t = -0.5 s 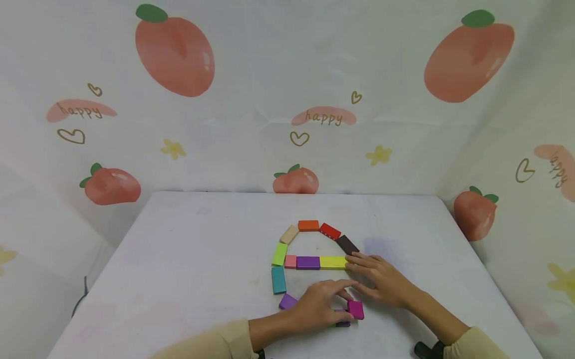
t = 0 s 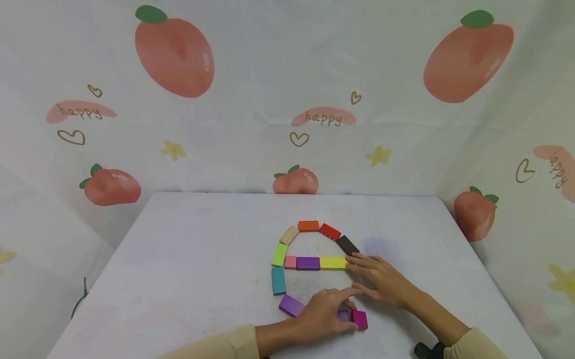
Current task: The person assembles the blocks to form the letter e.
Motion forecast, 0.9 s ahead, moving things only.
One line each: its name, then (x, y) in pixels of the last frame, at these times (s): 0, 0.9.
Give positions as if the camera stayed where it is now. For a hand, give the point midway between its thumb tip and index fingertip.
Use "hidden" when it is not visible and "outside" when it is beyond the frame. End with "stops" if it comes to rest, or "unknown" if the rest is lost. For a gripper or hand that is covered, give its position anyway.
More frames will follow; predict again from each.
left hand: (360, 312) (351, 302)

